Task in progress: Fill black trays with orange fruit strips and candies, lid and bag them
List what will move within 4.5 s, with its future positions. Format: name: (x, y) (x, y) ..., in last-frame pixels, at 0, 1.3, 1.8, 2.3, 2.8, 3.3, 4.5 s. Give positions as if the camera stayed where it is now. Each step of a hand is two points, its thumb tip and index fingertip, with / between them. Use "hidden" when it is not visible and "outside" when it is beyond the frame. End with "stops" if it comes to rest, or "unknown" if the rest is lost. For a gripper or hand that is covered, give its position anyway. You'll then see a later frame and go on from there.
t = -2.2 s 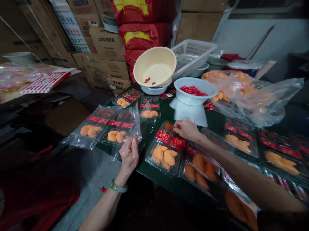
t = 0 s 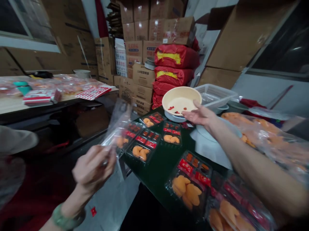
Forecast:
black tray of orange fruit strips and candies: (190, 183) (189, 178) (190, 179) (188, 180) (188, 178) (191, 182) (190, 176)
clear plastic bag: (116, 127) (166, 152) (169, 155) (172, 151) (173, 153) (179, 147) (166, 152)
left hand: (113, 153)/(116, 149) (186, 170)/(177, 167) (183, 160)/(179, 161) (170, 143)/(169, 142) (175, 151)/(173, 150) (173, 136)/(171, 128) (181, 170)/(173, 168)
right hand: (185, 103)/(185, 113) (198, 172)/(199, 174) (213, 179)/(208, 172) (206, 177)/(201, 174) (202, 175)/(204, 176) (204, 159)/(205, 159) (197, 174)/(200, 174)

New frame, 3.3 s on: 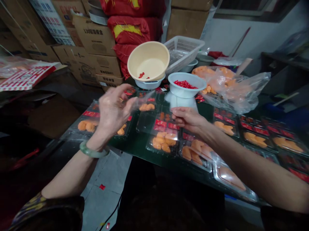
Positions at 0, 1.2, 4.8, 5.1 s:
black tray of orange fruit strips and candies: (164, 135) (165, 132) (235, 180) (235, 194)
clear plastic bag: (145, 109) (141, 120) (166, 136) (161, 146)
left hand: (135, 100)/(131, 91) (157, 130)/(151, 131) (150, 128)/(136, 123) (148, 144)/(136, 131)
right hand: (173, 113)/(173, 113) (172, 128)/(173, 127) (240, 167)/(229, 160) (239, 186)/(222, 165)

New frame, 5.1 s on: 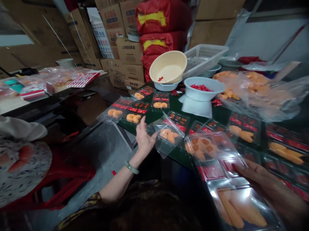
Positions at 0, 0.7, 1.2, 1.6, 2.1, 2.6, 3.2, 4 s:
black tray of orange fruit strips and candies: (227, 180) (200, 193) (211, 186) (213, 192) (202, 189) (196, 185) (190, 178) (186, 162)
clear plastic bag: (167, 135) (192, 135) (183, 131) (176, 124) (176, 125) (173, 128) (175, 130) (178, 125)
left hand: (156, 131)/(147, 118) (182, 127)/(185, 122) (191, 133)/(185, 135) (190, 134)/(184, 137) (187, 140)/(181, 142) (185, 147)/(180, 149) (168, 134)/(166, 134) (161, 127)/(163, 128)
right hand: (232, 173)/(222, 157) (202, 171)/(200, 172) (211, 164)/(209, 163) (215, 170)/(208, 168) (202, 166)/(197, 165) (197, 164)/(197, 142) (191, 159)/(189, 144) (196, 144)/(197, 136)

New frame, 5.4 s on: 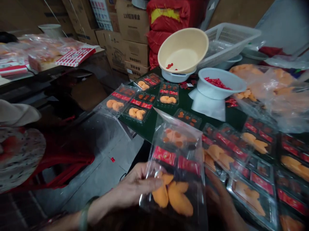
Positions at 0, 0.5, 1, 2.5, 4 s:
black tray of orange fruit strips and candies: (175, 173) (172, 134) (172, 133) (189, 144) (119, 100)
clear plastic bag: (176, 162) (172, 130) (171, 128) (186, 143) (116, 102)
left hand: (166, 182)/(168, 178) (165, 146)/(170, 156) (164, 143)/(167, 155) (175, 150)/(180, 155) (113, 105)/(112, 99)

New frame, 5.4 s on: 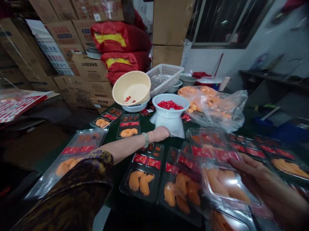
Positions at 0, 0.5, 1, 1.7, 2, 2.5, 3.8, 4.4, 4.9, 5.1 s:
black tray of orange fruit strips and candies: (220, 167) (189, 166) (187, 170) outside outside outside outside (129, 218) (128, 199) (126, 190)
clear plastic bag: (171, 128) (170, 129) (170, 130) (168, 158) (172, 160) (165, 167) outside (132, 213) (131, 203) (129, 194)
left hand: (165, 135)/(164, 138) (167, 126)/(165, 128) (167, 128)/(164, 131) (172, 175)/(172, 174) (155, 164)/(154, 164) (143, 171)/(151, 167) outside outside outside outside
right hand: (225, 160)/(230, 155) (193, 152)/(194, 150) (190, 154)/(189, 152) (201, 211)/(187, 168) (200, 220)/(188, 176) (191, 223)/(186, 179) outside outside/(158, 214) outside/(137, 228) outside

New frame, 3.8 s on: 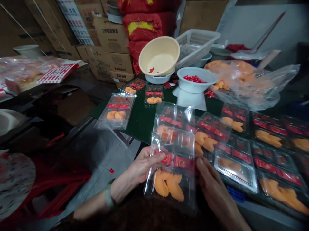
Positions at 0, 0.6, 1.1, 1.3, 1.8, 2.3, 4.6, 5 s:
black tray of orange fruit strips and candies: (172, 168) (166, 140) (163, 134) (163, 127) (134, 120) (122, 109) (121, 104) (121, 104)
clear plastic bag: (173, 154) (166, 140) (163, 138) (163, 131) (133, 123) (122, 113) (119, 107) (119, 107)
black tray of orange fruit strips and candies: (154, 95) (154, 95) (154, 95) (154, 95) (154, 95) (154, 95) (256, 119) (234, 122)
left hand: (167, 155)/(168, 154) (156, 156)/(158, 158) (158, 156)/(162, 151) (156, 164)/(160, 150) (128, 142)/(130, 141) (111, 130)/(113, 131) (192, 110)/(190, 110) (192, 99)/(189, 100)
right hand: (199, 164)/(191, 157) (177, 171)/(184, 143) (172, 153)/(170, 147) (173, 149)/(171, 146) (148, 139)/(137, 134) (119, 115)/(134, 97) (270, 110)/(257, 108) (242, 112)/(240, 111)

